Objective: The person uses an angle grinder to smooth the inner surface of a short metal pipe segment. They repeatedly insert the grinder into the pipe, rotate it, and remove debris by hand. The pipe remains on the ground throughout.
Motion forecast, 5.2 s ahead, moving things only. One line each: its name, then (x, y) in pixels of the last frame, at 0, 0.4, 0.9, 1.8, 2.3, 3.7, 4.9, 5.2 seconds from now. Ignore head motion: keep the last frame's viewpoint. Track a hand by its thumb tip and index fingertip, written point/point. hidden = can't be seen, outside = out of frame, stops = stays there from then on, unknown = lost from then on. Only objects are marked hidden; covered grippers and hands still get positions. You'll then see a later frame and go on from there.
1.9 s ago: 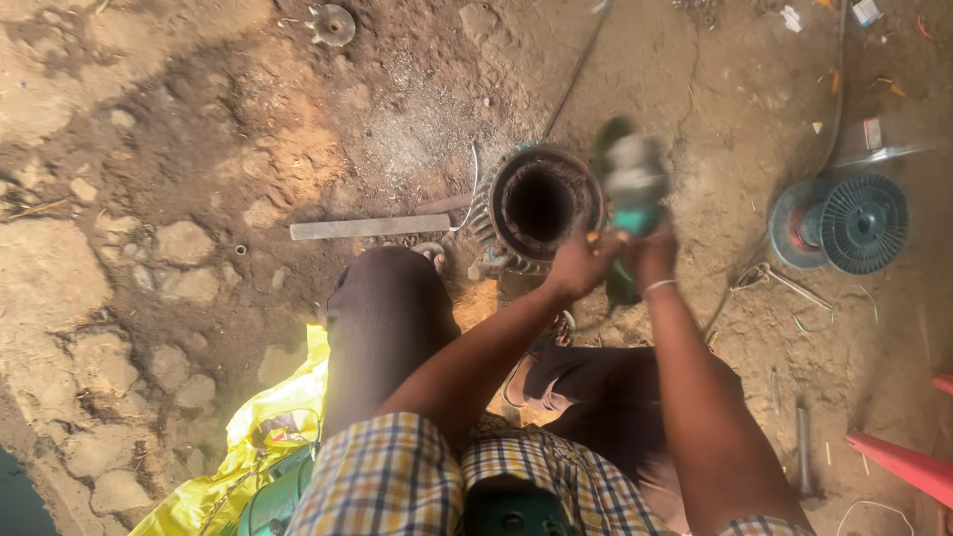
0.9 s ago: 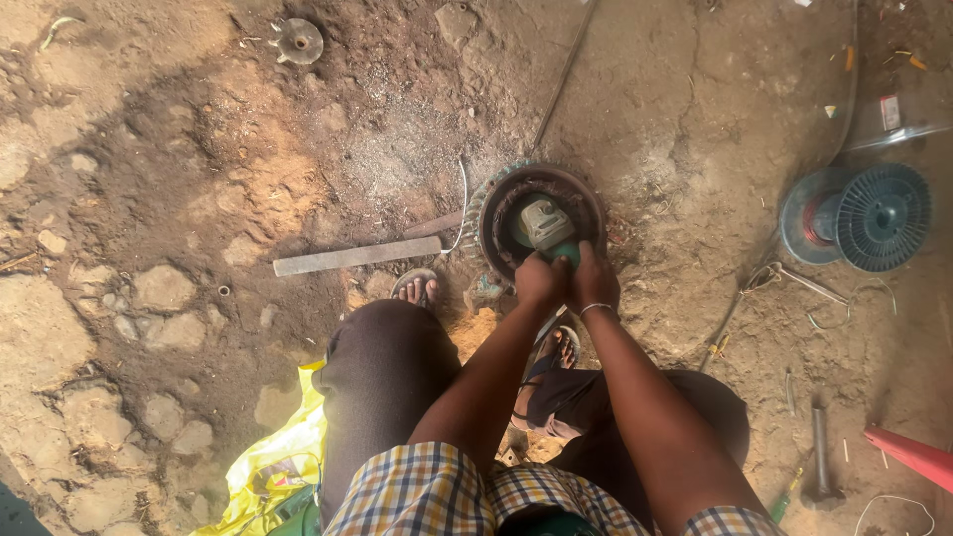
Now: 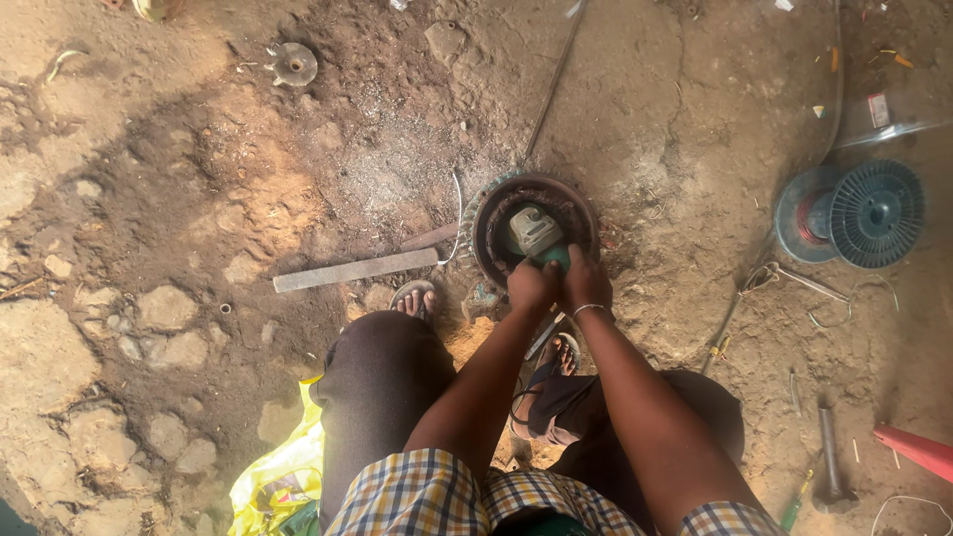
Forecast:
green angle grinder: (546, 250) (541, 250) (533, 248) (525, 247) (522, 246) (517, 247) stops
left hand: (554, 263)/(540, 267) (546, 260)/(535, 269) (540, 259)/(525, 267) (531, 257)/(517, 269) (529, 256)/(517, 269) (524, 256)/(512, 269) stops
right hand: (557, 261)/(569, 254) (559, 257)/(562, 251) (551, 256)/(555, 246) (549, 254)/(548, 242) (548, 255)/(545, 245) (539, 259)/(538, 247) stops

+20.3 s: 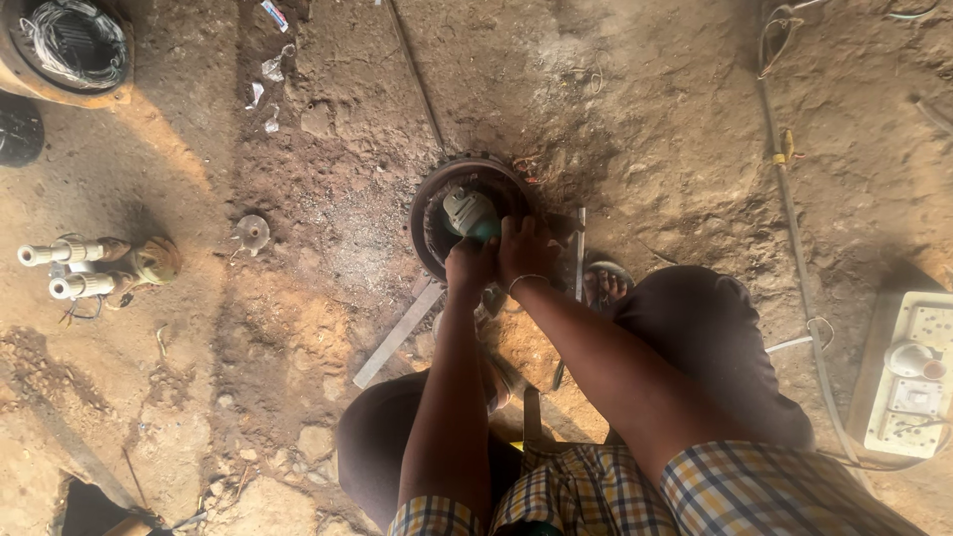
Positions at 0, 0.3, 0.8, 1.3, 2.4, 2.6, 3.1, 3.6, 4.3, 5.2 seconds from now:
green angle grinder: (482, 226) (484, 227) (485, 225) (484, 224) (680, 137) (722, 101) (790, 117) (821, 120) (784, 114) (757, 126)
left hand: (495, 238)/(485, 247) (499, 237)/(488, 249) (501, 233)/(489, 247) (502, 230)/(489, 244) (733, 268)/(650, 208) (763, 251)/(676, 191) (469, 136)/(446, 140) (480, 142)/(467, 139) (482, 247)/(431, 268) (496, 266)/(495, 257)
right hand: (498, 241)/(510, 228) (498, 244)/(513, 228) (502, 243)/(516, 227) (501, 241)/(514, 225) (683, 178)/(671, 158) (701, 144)/(703, 133) (760, 155)/(752, 148) (813, 153)/(796, 138) (756, 155)/(773, 111) (716, 167)/(726, 101)

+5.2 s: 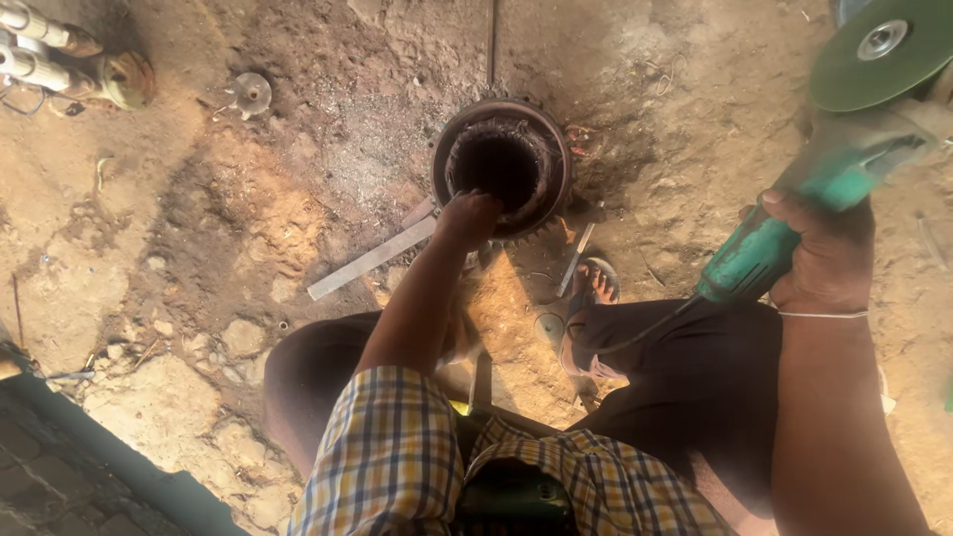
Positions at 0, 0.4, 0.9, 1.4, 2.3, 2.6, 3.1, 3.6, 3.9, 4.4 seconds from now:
green angle grinder: (826, 176) (820, 171) (808, 167) (814, 162) (720, 135) (621, 103) (561, 170) (555, 172) (555, 170) (547, 167)
left hand: (493, 227)/(494, 218) (484, 247)/(492, 214) (488, 223)/(490, 215) (543, 244)/(538, 227) (690, 270)/(643, 221) (629, 218)/(596, 176) (559, 183)/(548, 177) (555, 190)/(540, 182) (555, 189)/(532, 181) (545, 185)/(535, 177)
right hand: (774, 200)/(805, 143) (769, 205)/(793, 175) (752, 198)/(784, 159) (777, 186)/(793, 155) (809, 106)/(719, 94) (595, 145)/(599, 115) (556, 187)/(580, 165) (558, 181)/(569, 164) (556, 186)/(569, 163) (549, 182)/(564, 158)

